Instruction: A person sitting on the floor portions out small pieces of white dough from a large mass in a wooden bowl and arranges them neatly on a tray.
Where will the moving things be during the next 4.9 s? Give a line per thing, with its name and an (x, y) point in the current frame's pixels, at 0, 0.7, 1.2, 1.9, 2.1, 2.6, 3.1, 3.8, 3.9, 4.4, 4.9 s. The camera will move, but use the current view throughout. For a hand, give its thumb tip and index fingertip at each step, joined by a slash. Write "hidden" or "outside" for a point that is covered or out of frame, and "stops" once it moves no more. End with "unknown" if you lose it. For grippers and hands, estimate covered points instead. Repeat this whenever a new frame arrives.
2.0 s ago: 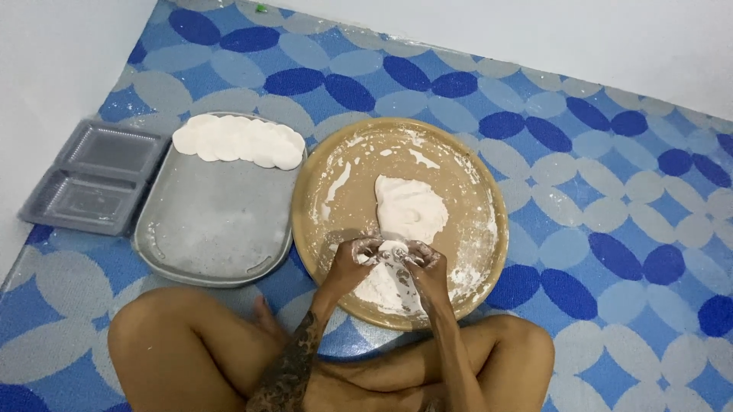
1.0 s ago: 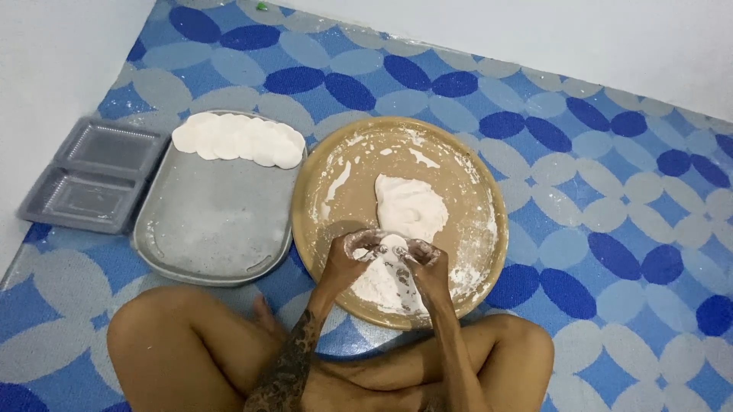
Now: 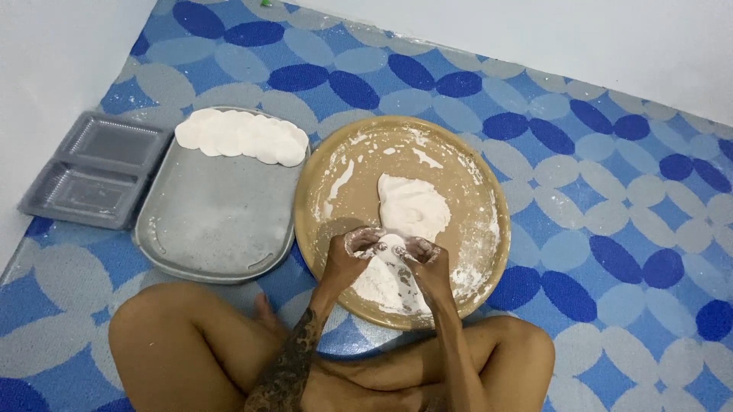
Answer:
flat white dough disc: (392, 245) (392, 244) (388, 241) (304, 172) (294, 156) (294, 155) (297, 163) stops
left hand: (378, 251)/(377, 236) (380, 252)/(377, 236) (376, 252)/(373, 227) (291, 176)/(294, 165) (283, 163)/(284, 154) (279, 156)/(280, 148) (284, 149)/(280, 144) (395, 201)/(381, 178) (394, 201)/(378, 177) (389, 196)/(377, 185) (378, 197)/(377, 187)
right hand: (402, 258)/(405, 242) (401, 258)/(405, 240) (399, 250)/(403, 239) (324, 180)/(321, 173) (310, 157)/(310, 153) (320, 163)/(319, 150) (360, 165)/(364, 153) (430, 209)/(432, 194) stops

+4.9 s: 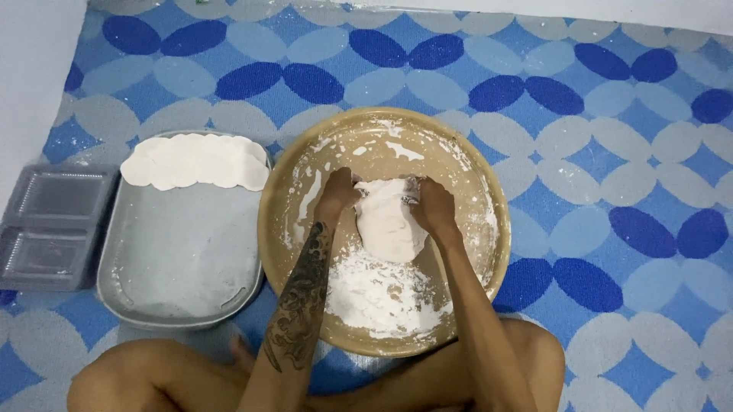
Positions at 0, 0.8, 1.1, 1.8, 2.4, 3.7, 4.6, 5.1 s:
small white dough ball: hidden (355, 184) (352, 188) (349, 188) (355, 182) (399, 262) (430, 259) (428, 254)
left hand: (357, 194)/(356, 181) (352, 193)/(353, 180) (351, 199)/(353, 184) (350, 204)/(341, 176) (358, 201)/(337, 173) (377, 283)/(382, 252) (359, 264)/(356, 243) (356, 260)/(352, 239)
right hand: (411, 208)/(415, 188) (417, 207)/(420, 183) (415, 208)/(421, 186) (414, 205)/(420, 185) (412, 191)/(418, 181) (402, 269)/(408, 250) (425, 268)/(432, 262) (432, 266)/(431, 258)

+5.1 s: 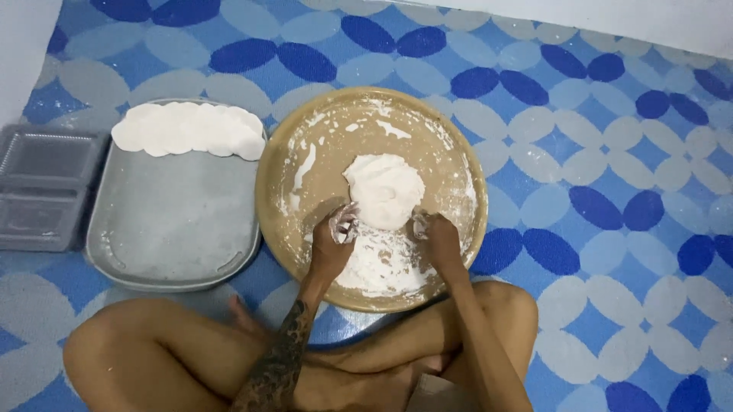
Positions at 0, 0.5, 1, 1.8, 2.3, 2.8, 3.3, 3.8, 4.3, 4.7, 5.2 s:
small white dough ball: (418, 225) (433, 194) (430, 194) (436, 213) (429, 218) (434, 217) (429, 227) stops
left hand: (357, 225)/(354, 205) (354, 222)/(349, 202) (354, 218)/(349, 199) (349, 219)/(344, 196) stops
right hand: (422, 236)/(421, 228) (440, 203)/(440, 195) (432, 201)/(432, 196) (434, 215)/(440, 214) (438, 220)/(436, 219) (441, 226)/(438, 219) (436, 227)/(433, 225) (441, 225)/(435, 223) (430, 235)/(434, 228) (438, 235)/(437, 233) (428, 235)/(437, 222)

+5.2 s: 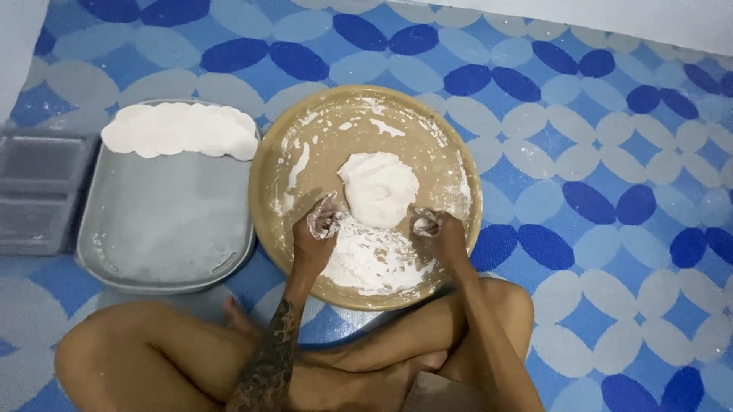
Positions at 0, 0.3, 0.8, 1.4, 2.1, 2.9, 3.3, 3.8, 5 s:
right hand: (418, 235)/(427, 222) (420, 238)/(420, 224) (428, 235)/(424, 232) (422, 235)/(429, 229) (412, 240)/(422, 229) (425, 229)/(430, 237) (420, 234)/(423, 223) stops

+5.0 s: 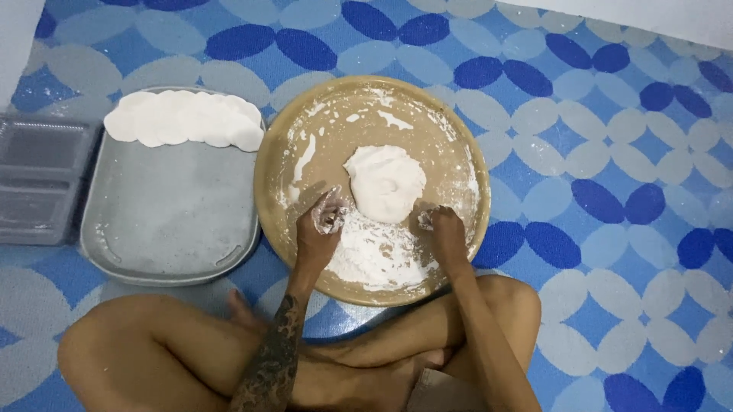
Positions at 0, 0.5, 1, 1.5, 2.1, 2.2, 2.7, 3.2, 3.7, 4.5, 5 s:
right hand: (424, 224)/(427, 222) (425, 227)/(436, 217) (431, 222)/(435, 219) (422, 237)/(431, 228) (424, 245)/(428, 231) (436, 238)/(438, 230) (429, 226)/(433, 227) (427, 228)/(431, 230) (421, 229)/(426, 226) stops

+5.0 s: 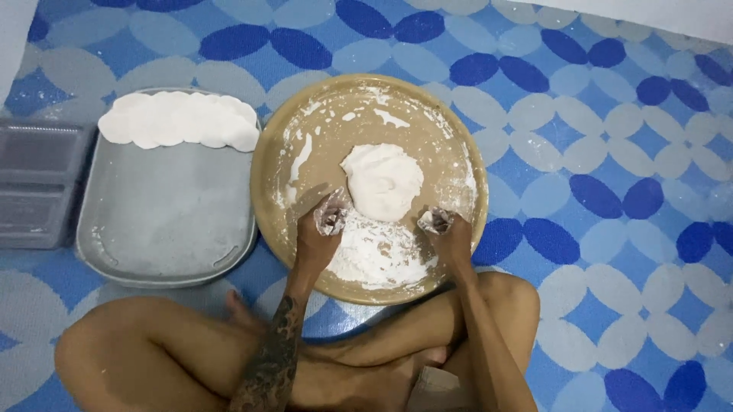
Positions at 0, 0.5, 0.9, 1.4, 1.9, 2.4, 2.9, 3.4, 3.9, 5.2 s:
small white dough ball: (427, 220) (425, 221) (426, 218) (426, 220) (426, 217) (426, 221) (424, 219) (424, 218) (389, 246) (379, 238)
right hand: (420, 224)/(430, 221) (423, 232)/(433, 226) (423, 226)/(429, 224) (422, 231)/(434, 216) (427, 217)/(435, 209) (424, 221)/(429, 222) (416, 227)/(429, 222) (421, 221)/(430, 216) (384, 258)/(383, 246) (380, 249)/(380, 236)

